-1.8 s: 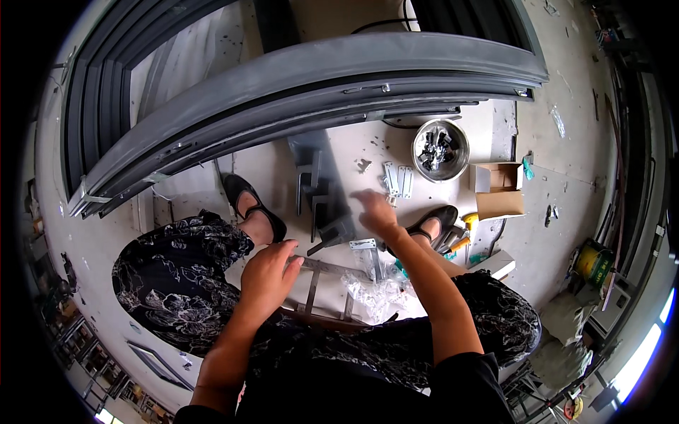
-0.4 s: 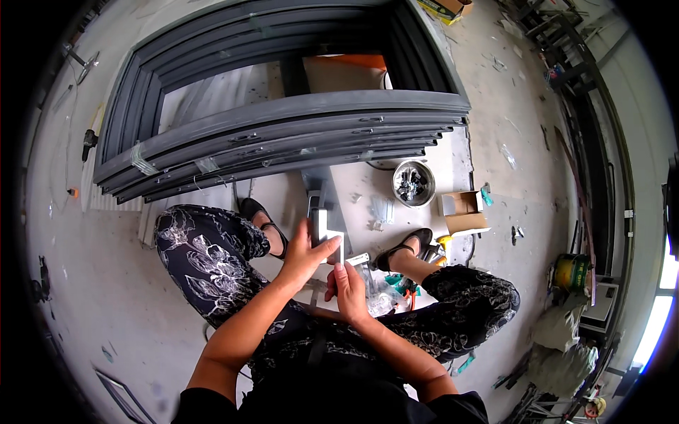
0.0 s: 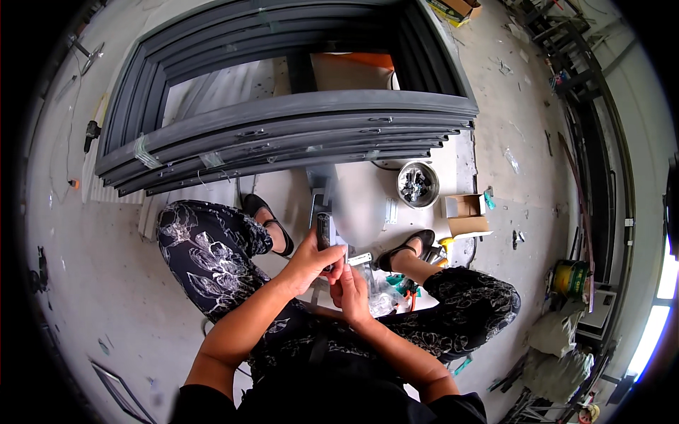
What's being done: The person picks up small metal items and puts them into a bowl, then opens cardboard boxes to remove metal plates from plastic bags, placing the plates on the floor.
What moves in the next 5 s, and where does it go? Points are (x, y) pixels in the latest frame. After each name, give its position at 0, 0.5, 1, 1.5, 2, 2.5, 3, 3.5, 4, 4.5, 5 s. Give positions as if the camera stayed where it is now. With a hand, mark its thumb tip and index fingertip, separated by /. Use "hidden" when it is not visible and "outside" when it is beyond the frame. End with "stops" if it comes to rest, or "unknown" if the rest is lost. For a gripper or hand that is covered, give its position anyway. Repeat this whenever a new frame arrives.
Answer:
grey metal window handle: (326, 233) (339, 248) (318, 232) (325, 228) (331, 225) (331, 228) (329, 222) (336, 220) (336, 222) (310, 219) (317, 228)
small metal latch piece: (380, 225) (380, 225) (380, 225) (382, 227) (371, 219) (346, 252) (330, 242) (323, 237) (315, 227) (310, 220) (321, 222)
left hand: (344, 249)/(342, 230) (348, 265)/(346, 246) (324, 244)/(316, 232) (328, 239)/(322, 230) (341, 240)/(331, 224) (341, 251)/(339, 225) (336, 247)/(331, 217) (327, 255)/(336, 219) (327, 254)/(338, 221) (310, 233)/(313, 210) (317, 244)/(315, 225)
right hand: (347, 265)/(334, 277) (362, 256)/(355, 274) (396, 232)/(397, 233) (383, 235)/(383, 237) (369, 235)/(368, 232) (361, 240)/(355, 241) (346, 246)/(355, 254) (336, 241)/(345, 249) (333, 244)/(344, 252) (377, 208)/(370, 219) (379, 210)/(383, 212)

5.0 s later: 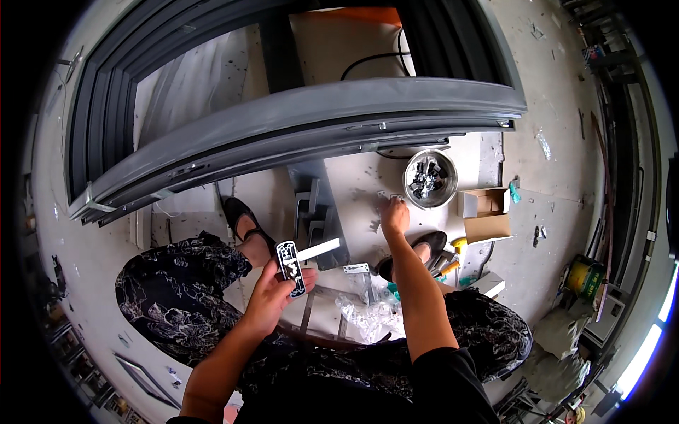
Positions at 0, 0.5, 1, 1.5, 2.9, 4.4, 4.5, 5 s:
grey metal window handle: (293, 263) (309, 257) (295, 261) (310, 254) (323, 265) stops
slotted silver metal plate: (384, 201) (380, 214) (414, 214) (436, 222) (303, 287) stops
small metal latch piece: (291, 269) (307, 265) (289, 274) (300, 273) hidden hidden hidden hidden
left hand: (293, 282)/(293, 254) (307, 278)/(311, 247) (289, 286)/(293, 259) (297, 287)/(303, 255) (297, 307)/(306, 265) (297, 314)/(310, 268) stops
right hand: (385, 203)/(391, 205) (387, 208)/(390, 206) (412, 219)/(421, 208) (437, 224)/(441, 217) (320, 307)/(324, 293) (313, 310)/(320, 303) (311, 312)/(322, 305) (316, 314)/(333, 307)

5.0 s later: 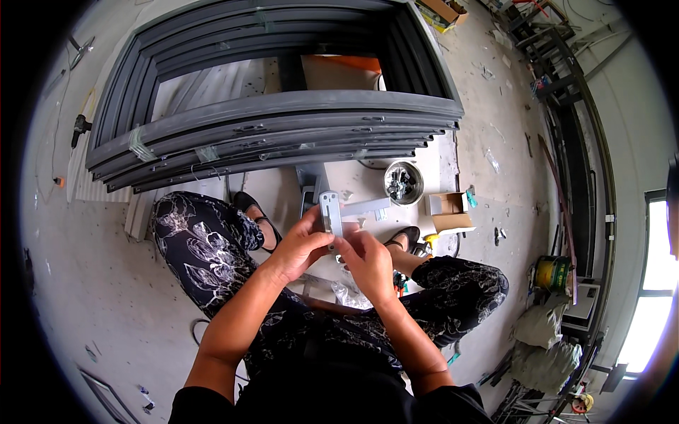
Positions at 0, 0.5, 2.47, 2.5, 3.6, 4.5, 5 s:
grey metal window handle: (336, 214) (341, 218) (357, 232) stops
grey metal window handle: hidden hidden (320, 226) (320, 225) (322, 195) (315, 213) (331, 214)
left hand: (332, 234)/(337, 207) (337, 238)/(349, 209) (298, 232)/(300, 220) (300, 233)/(301, 221) (306, 200)/(303, 205) (296, 208)/(297, 209) (296, 209)/(293, 207)
right hand: (340, 244)/(350, 243) (335, 250)/(337, 261) (312, 215)/(316, 203) (311, 216)/(313, 201) (340, 217)/(344, 217) (321, 214)/(330, 217) (329, 220)/(326, 223)

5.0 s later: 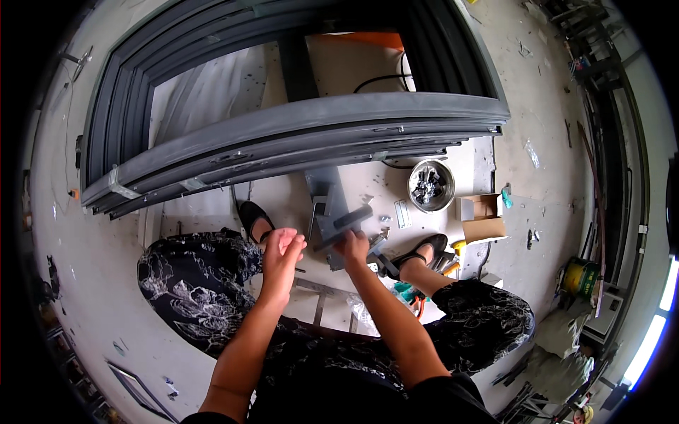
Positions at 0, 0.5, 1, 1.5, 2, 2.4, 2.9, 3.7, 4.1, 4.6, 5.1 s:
grey metal window handle: (348, 223) (334, 261) (340, 279) (329, 269) (310, 250) (311, 248) (305, 242) (320, 259) (325, 251) (325, 251) (333, 252)
small metal latch piece: (368, 197) (368, 197) (368, 197) (368, 197) (368, 197) (368, 207) (330, 262) (320, 284) (314, 273) hidden hidden
left hand: (298, 237)/(297, 232) (340, 278)/(341, 257) (343, 296)/(341, 267) (323, 258)/(332, 260) (303, 246)/(309, 244) (310, 247)/(311, 242) (327, 262)/(310, 235) (319, 287)/(323, 237) (326, 291)/(329, 240) (333, 286)/(332, 244) (331, 293)/(334, 243)
right hand: (347, 229)/(344, 232) (336, 286)/(335, 278) (349, 293)/(344, 285) (365, 238)/(365, 241) (379, 214)/(380, 211) (365, 208)/(366, 209) (341, 265)/(338, 267) (341, 281)/(344, 279) (330, 276)/(334, 278) (327, 279)/(332, 282) (330, 274)/(341, 282)

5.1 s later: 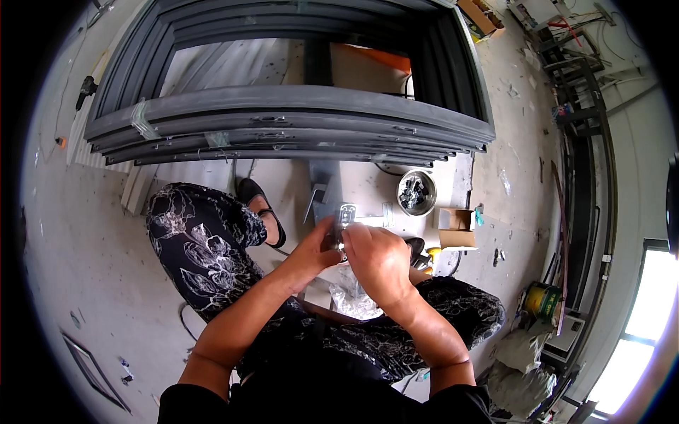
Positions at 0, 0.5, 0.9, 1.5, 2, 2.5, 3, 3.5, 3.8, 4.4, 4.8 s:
grey metal window handle: (348, 220) (340, 223) (346, 225) (322, 224) (331, 224) (344, 221) (343, 219) (345, 221) (342, 216) (350, 215) (351, 216)
slotted silver metal plate: (387, 214) (387, 214) (387, 214) (387, 214) (386, 218) (401, 218) (381, 266) (373, 265) (364, 252) (348, 239) (343, 242)
small metal latch piece: hidden hidden hidden (334, 221) (345, 219) (351, 225) hidden hidden hidden hidden hidden
left hand: (341, 259)/(345, 217) (336, 249)/(338, 218) (341, 245)/(347, 216) (320, 234)/(325, 216) (330, 235)/(332, 217) (342, 236)/(350, 214) (343, 234)/(348, 209) (343, 238)/(350, 209) (342, 232)/(348, 204) (345, 238)/(349, 205) (342, 239)/(341, 201)
right hand: (348, 237)/(357, 244) (342, 235)/(342, 232) (347, 248)/(352, 239) (386, 230)/(389, 230) (380, 230)/(383, 230) (396, 218)/(399, 217) (397, 251)/(397, 233) (384, 245)/(405, 209) (381, 237)/(388, 232) (360, 242)/(360, 236) (358, 244)/(356, 237)

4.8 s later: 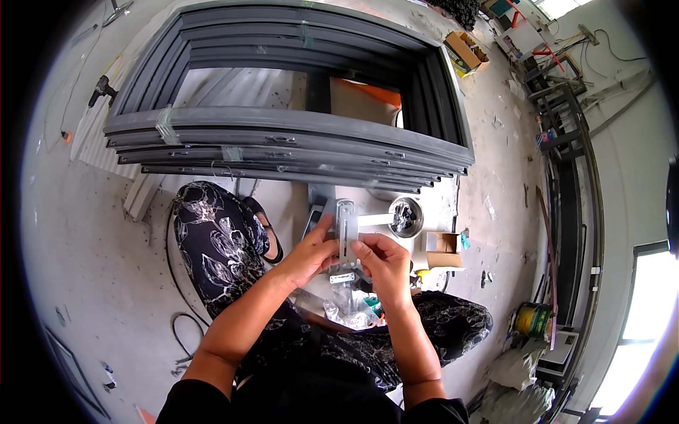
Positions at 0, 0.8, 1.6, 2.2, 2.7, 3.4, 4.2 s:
grey metal window handle: (349, 225) (353, 229) (351, 235) (349, 231) (354, 238) (376, 250) (361, 269)
slotted silver metal plate: (347, 232) (356, 232) (357, 236) (356, 233) (360, 235) (377, 245) hidden
left hand: (341, 243)/(340, 213) (340, 246)/(345, 220) (337, 256)/(349, 224) (343, 249)/(357, 219) (342, 260)/(364, 229) (334, 239)/(330, 227) (321, 242)/(318, 235)
right hand: (356, 244)/(354, 240) (357, 242)/(357, 242) (353, 245)/(362, 249) (358, 255)/(346, 264) (341, 266)/(352, 281) (373, 255)/(370, 262) (369, 246)/(375, 249)

